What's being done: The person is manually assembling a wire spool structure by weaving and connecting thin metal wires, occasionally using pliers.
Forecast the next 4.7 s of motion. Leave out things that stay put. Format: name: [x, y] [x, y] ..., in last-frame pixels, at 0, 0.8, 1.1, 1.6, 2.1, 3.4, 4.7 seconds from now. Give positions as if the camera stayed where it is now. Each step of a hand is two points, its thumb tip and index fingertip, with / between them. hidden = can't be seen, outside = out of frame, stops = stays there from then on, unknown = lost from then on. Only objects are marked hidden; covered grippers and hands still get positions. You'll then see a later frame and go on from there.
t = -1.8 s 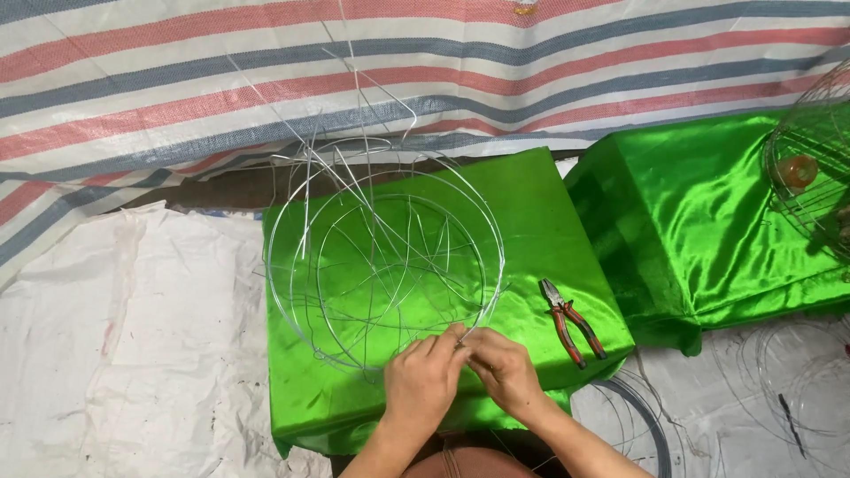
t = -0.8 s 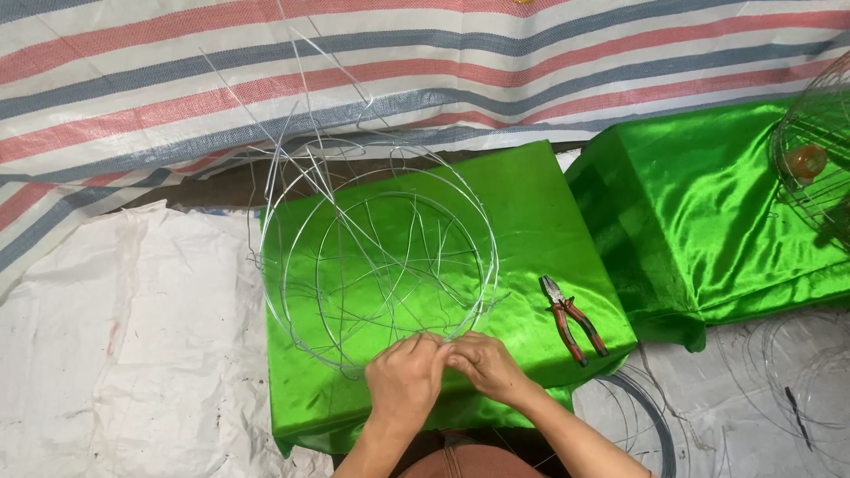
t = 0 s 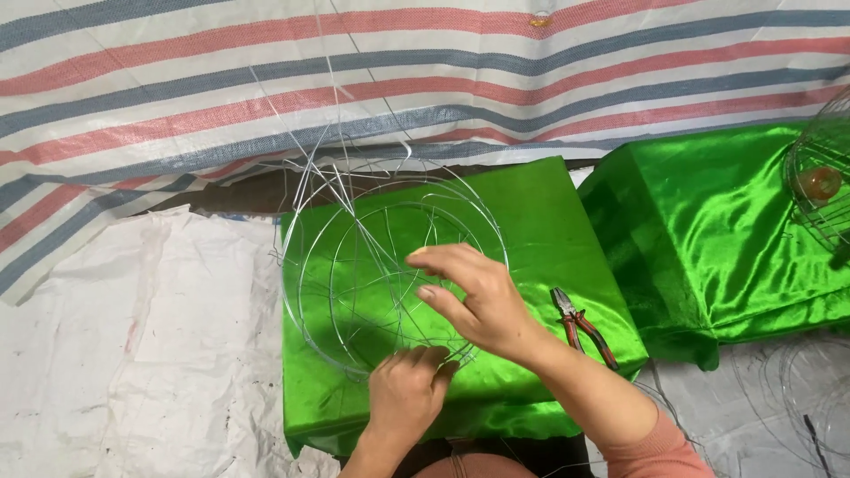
left hand: [453, 365]/[444, 359] [385, 281]/[368, 264] [370, 218]/[331, 188] [388, 227]/[312, 165] [297, 156]/[300, 135] [439, 322]/[447, 319] [418, 320]/[405, 295]
right hand: [420, 290]/[411, 261] [426, 246]/[408, 225] [442, 266]/[423, 254] [466, 271]/[446, 264] [514, 295]/[508, 284] [472, 324]/[467, 316] [426, 340]/[421, 293]

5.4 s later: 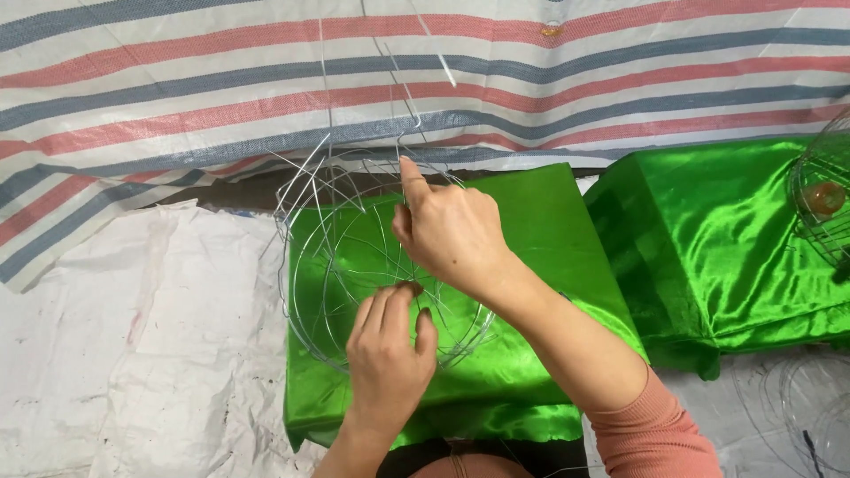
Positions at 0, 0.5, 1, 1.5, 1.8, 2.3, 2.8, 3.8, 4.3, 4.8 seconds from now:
round silver wire frame: [388, 271] [395, 269] [396, 276] [400, 276] [397, 276] [398, 273] [396, 269] [400, 266] stops
left hand: [417, 311]/[418, 292] [465, 322]/[451, 292] [447, 351]/[479, 314] [473, 356]/[488, 327] [460, 338]/[470, 321] [474, 350]/[490, 334] [454, 345]/[461, 324] [453, 340]/[474, 308] [466, 344]/[486, 324] [450, 330]/[471, 304]
right hand: [402, 208]/[407, 158] [417, 210]/[385, 150] [417, 206]/[399, 162] [445, 231]/[444, 232] [436, 234]/[438, 227] [404, 202]/[395, 217] [488, 318]/[474, 311] [425, 261]/[425, 281] [485, 244]/[477, 235] [461, 276]/[450, 255]

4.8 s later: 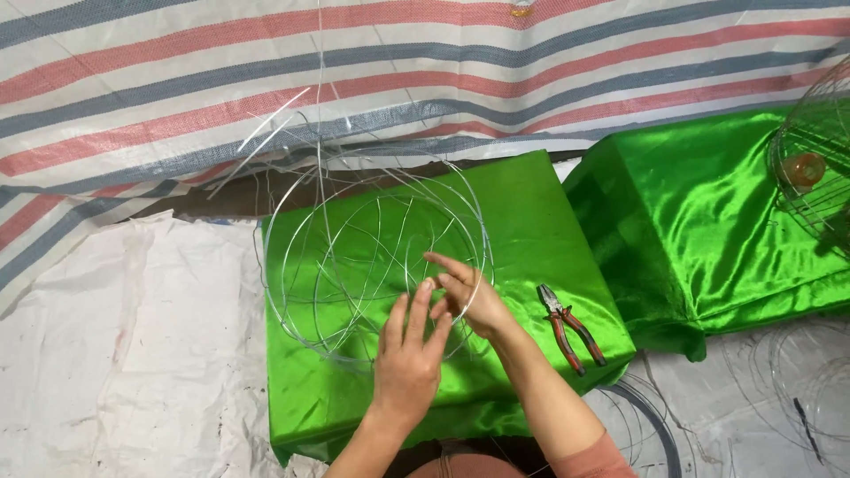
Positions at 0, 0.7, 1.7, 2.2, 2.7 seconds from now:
round silver wire frame: [377, 268] [384, 269] [384, 262] [395, 262] [385, 263]
left hand: [428, 336]/[447, 309] [446, 338]/[454, 328] [459, 341]/[451, 317] [467, 347]/[461, 341] [462, 338]/[459, 316]
right hand: [437, 278]/[427, 256] [457, 315]/[458, 308] [549, 368]/[545, 379] [629, 219]/[590, 217] [532, 295]/[612, 279]

